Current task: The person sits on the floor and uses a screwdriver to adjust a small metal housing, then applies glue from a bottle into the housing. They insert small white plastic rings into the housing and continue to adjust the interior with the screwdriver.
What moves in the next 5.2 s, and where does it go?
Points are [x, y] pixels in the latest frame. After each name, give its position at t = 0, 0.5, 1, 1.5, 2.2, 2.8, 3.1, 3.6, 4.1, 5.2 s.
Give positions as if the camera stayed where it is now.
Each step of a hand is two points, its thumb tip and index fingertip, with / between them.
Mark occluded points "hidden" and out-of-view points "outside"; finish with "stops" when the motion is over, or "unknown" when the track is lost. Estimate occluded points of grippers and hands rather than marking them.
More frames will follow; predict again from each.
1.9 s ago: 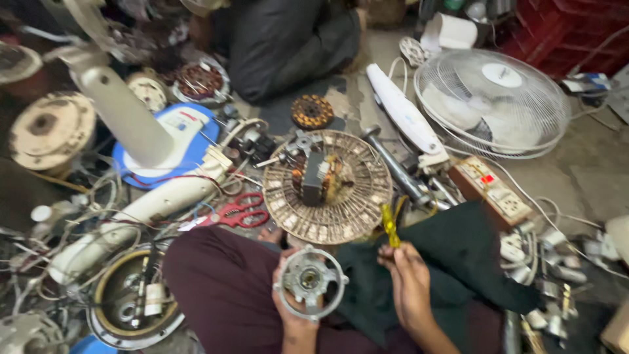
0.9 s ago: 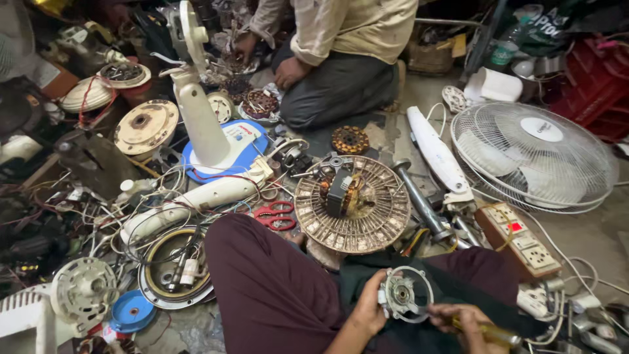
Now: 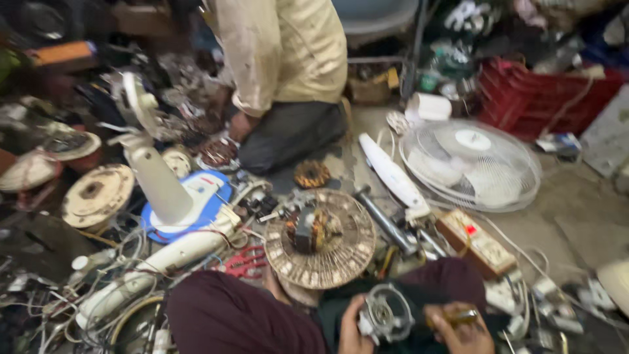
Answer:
small round metal motor housing: [386, 314] [400, 318] [401, 319] [402, 321] [403, 323] stops
yellow-handled screwdriver: [455, 317] [465, 317] [437, 321] [430, 321] [427, 317] [447, 313] [440, 313] [421, 322] [457, 332] [420, 324]
left hand: [359, 293]/[370, 290] [372, 288]/[384, 297] [374, 287]/[387, 296] [374, 287]/[387, 295] [378, 289]/[389, 297] [372, 290]/[385, 297] [372, 289]/[384, 297] [373, 291]/[384, 299] [371, 289]/[383, 297] [376, 291]/[389, 299]
right hand: [430, 308]/[438, 282] [456, 321]/[482, 299] [430, 326]/[450, 317] [426, 328]/[442, 318] [422, 322]/[436, 309] [441, 320]/[459, 302] [435, 318]/[454, 303] [418, 328]/[431, 310] [465, 326]/[480, 311] [425, 328]/[424, 316]

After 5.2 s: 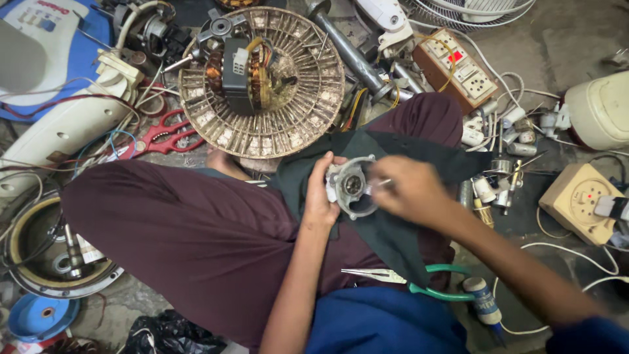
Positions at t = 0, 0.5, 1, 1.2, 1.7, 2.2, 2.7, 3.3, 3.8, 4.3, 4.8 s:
yellow-handled screwdriver: [379, 184] [395, 203] [366, 184] [431, 176] [443, 208] [386, 218] [373, 220] [397, 210] [388, 220] [390, 220] [385, 215]
right hand: [384, 187]/[385, 175] [385, 199]/[386, 189] [354, 179]/[363, 171] [410, 159]/[408, 153] [460, 175]/[439, 190] [375, 218]/[374, 203] [366, 219]/[367, 207] [392, 217]/[397, 208] [381, 219]/[381, 206] [383, 221]/[383, 199] [383, 219]/[385, 196]

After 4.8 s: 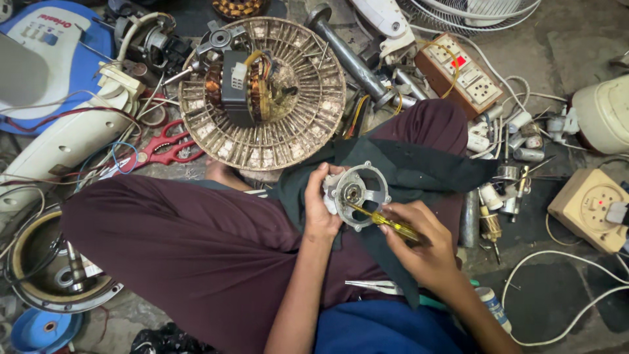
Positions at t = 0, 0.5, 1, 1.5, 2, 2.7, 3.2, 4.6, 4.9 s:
yellow-handled screwdriver: [390, 224] [394, 228] [426, 204] [500, 119] [553, 129] [441, 238] stops
white glue bottle with blue nozzle: [493, 309] [493, 309] [493, 309] [493, 309] [493, 309] [493, 309] [511, 318] [405, 156] [406, 158]
left hand: [322, 167]/[336, 173] [321, 167]/[336, 173] [319, 166]/[333, 171] [324, 168]/[336, 174] [325, 165]/[338, 170] [319, 164]/[346, 163] [322, 166]/[340, 165] stops
right hand: [388, 231]/[390, 208] [389, 232]/[392, 208] [431, 205]/[442, 181] [487, 122]/[497, 111] [533, 142]/[535, 124] [499, 222]/[509, 216] [494, 297]/[489, 300] [403, 157]/[432, 132] [405, 158]/[433, 135]

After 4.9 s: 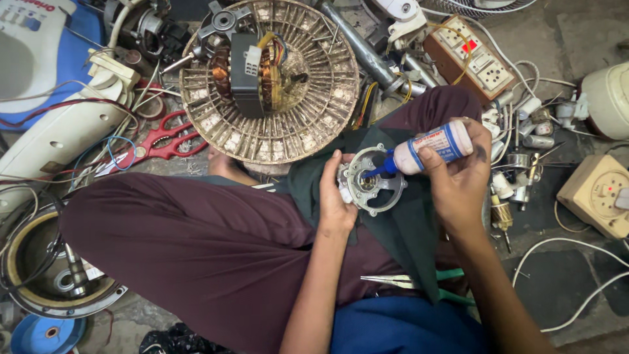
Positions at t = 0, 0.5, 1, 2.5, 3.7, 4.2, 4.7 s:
small round metal motor housing: [372, 179] [372, 180] [371, 180] [370, 181] [370, 179] [369, 180] [379, 196]
white glue bottle with blue nozzle: [429, 148] [438, 144] [425, 149] [415, 147] [421, 150] [507, 146] [540, 299]
left hand: [335, 153]/[351, 159] [335, 154]/[350, 160] [335, 154]/[350, 159] [332, 153]/[350, 160] [326, 153]/[350, 159] [328, 156]/[346, 157] [352, 164]/[355, 167]
right hand: [425, 148]/[455, 124] [430, 147]/[460, 122] [424, 151]/[457, 121] [423, 150]/[459, 123] [426, 152]/[464, 125] [520, 143]/[517, 137] [512, 289]/[507, 285]

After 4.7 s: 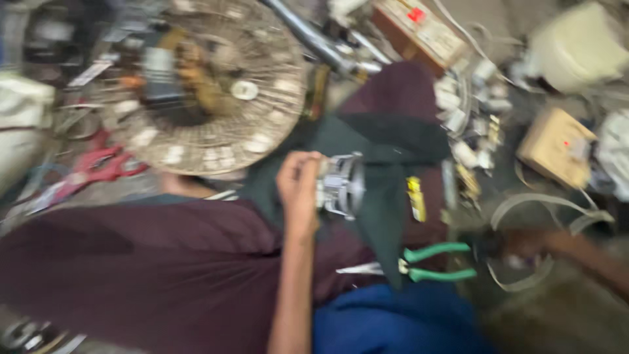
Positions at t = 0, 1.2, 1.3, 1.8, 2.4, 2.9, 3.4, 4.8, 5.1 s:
small round metal motor housing: [340, 185] [321, 185] [320, 183] [285, 185] stops
small white ring: hidden hidden hidden [261, 144] [253, 143] [186, 185] hidden [103, 180] [103, 180]
small white ring: hidden hidden hidden [284, 110] [247, 84] [260, 88] [167, 190] [147, 206] [200, 120]
small white ring: [245, 90] [245, 90] [245, 90] [245, 90] [242, 80] [257, 86] [167, 187] [157, 201] [211, 117]
left hand: [310, 153]/[314, 155] [304, 149]/[304, 146] [299, 151]/[300, 148] [268, 157]/[242, 149] [253, 156]/[242, 150] [173, 195]/[166, 192] [83, 175]/[73, 178] [144, 212]/[133, 220] [191, 147]/[175, 143]
right hand: [488, 248]/[483, 244] [352, 156]/[350, 128] [325, 141]/[320, 121] [297, 108]/[295, 102] [255, 86]/[259, 74] [267, 90]/[266, 72] [177, 193]/[172, 187] [172, 197]/[160, 194] [239, 140]/[232, 125]

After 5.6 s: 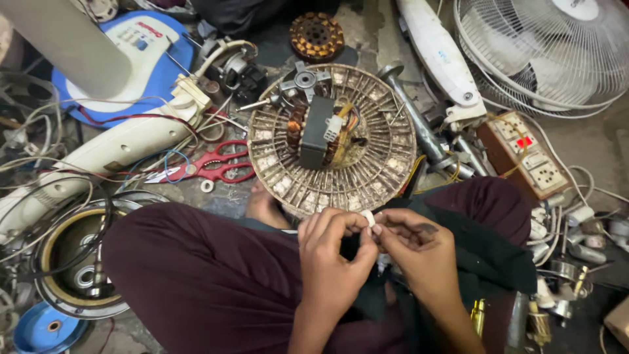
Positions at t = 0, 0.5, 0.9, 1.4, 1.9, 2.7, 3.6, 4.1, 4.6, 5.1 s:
small round metal motor housing: [384, 262] [384, 262] [384, 262] [384, 262] [384, 262] [384, 262] [384, 262] [384, 262] [384, 262] [415, 250]
small white ring: [367, 218] [372, 229] [378, 229] [377, 222] [376, 234] [377, 224] [378, 239] [371, 239] [330, 206] [387, 232]
small white ring: [370, 217] [375, 228] [382, 228] [380, 221] [380, 232] [382, 225] [386, 235] [395, 233] [396, 156] [386, 157]
left hand: [368, 234]/[361, 228] [368, 243]/[361, 233] [375, 242]/[367, 233] [374, 237]/[371, 227] [375, 240]/[375, 238] [376, 238]/[375, 227] [373, 245]/[376, 242] [360, 243]/[366, 239] [339, 223]/[333, 216] [424, 273]/[427, 261]
right hand: [380, 231]/[379, 218] [379, 243]/[379, 233] [384, 237]/[380, 231] [393, 237]/[392, 230] [388, 243]/[383, 237] [394, 237]/[392, 219] [398, 234]/[390, 229] [412, 232]/[402, 232] [404, 163]/[410, 153] [471, 219]/[471, 210]

